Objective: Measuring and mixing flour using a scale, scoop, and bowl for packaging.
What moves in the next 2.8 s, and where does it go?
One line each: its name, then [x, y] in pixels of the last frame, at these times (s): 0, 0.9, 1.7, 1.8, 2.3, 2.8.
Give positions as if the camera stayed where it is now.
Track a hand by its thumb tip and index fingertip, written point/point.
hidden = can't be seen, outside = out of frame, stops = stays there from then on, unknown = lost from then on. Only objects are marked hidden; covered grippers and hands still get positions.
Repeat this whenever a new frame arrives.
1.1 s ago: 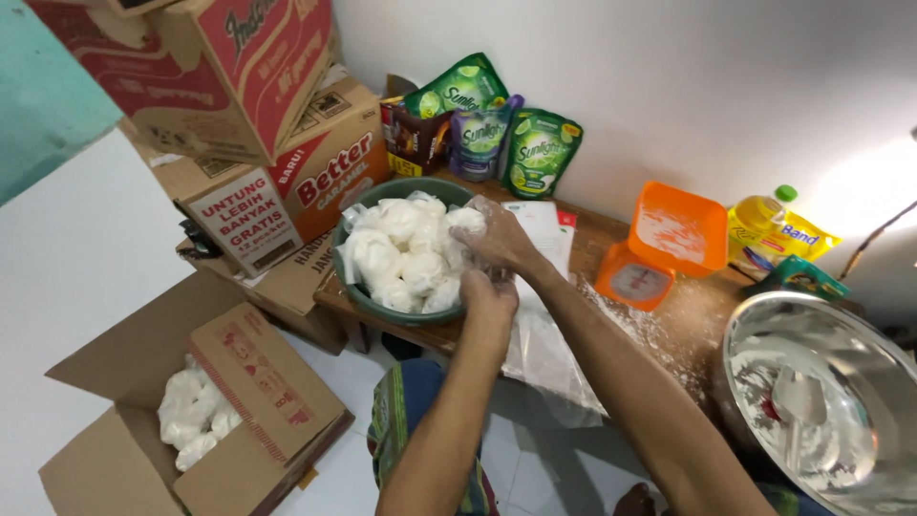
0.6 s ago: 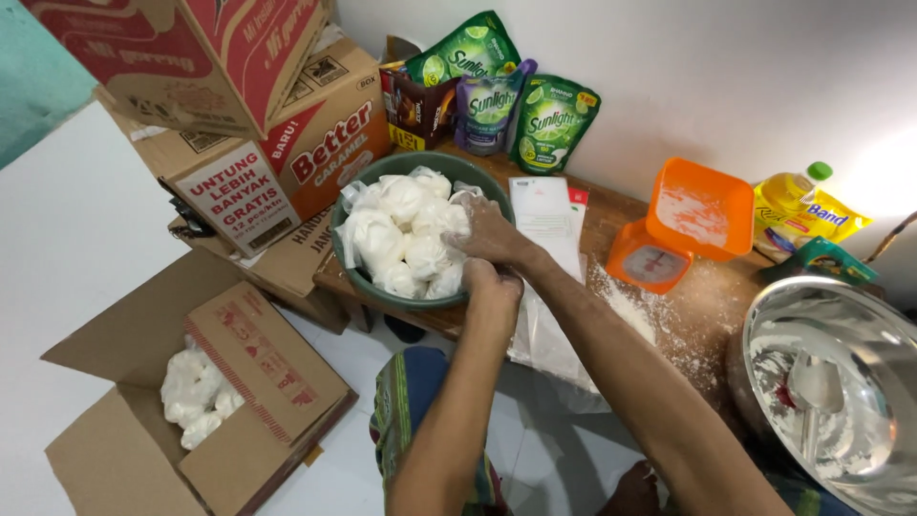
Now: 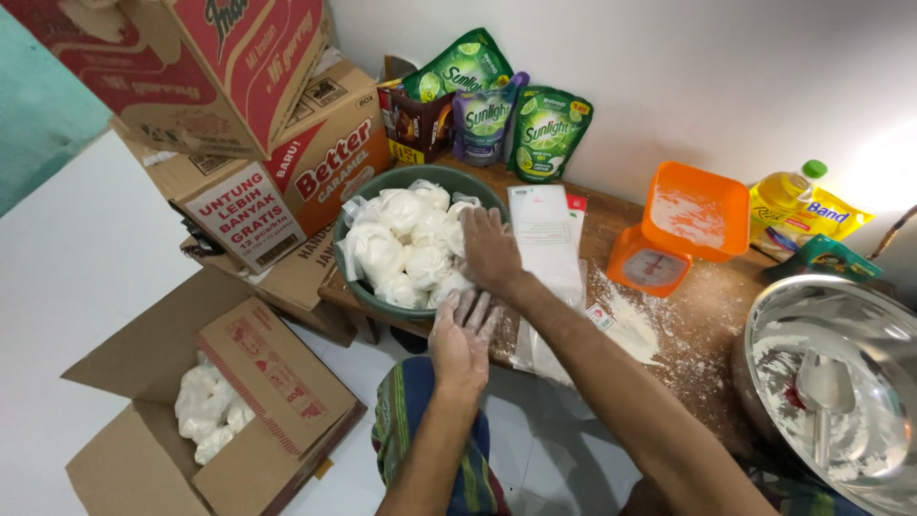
small plastic bag of flour: [457, 229] [492, 231] hidden hidden hidden hidden
metal scoop: [825, 393] [825, 393] [830, 400] [823, 390] [855, 369] outside
left hand: [457, 295]/[458, 290] [500, 331]/[508, 324] [769, 426]/[721, 415] [759, 420]/[719, 409] [775, 418]/[744, 421] [873, 470]/[820, 478]
right hand: [456, 263]/[464, 222] [646, 359]/[650, 331] [788, 412]/[805, 422] [795, 420]/[795, 418] [835, 410]/[851, 407] outside

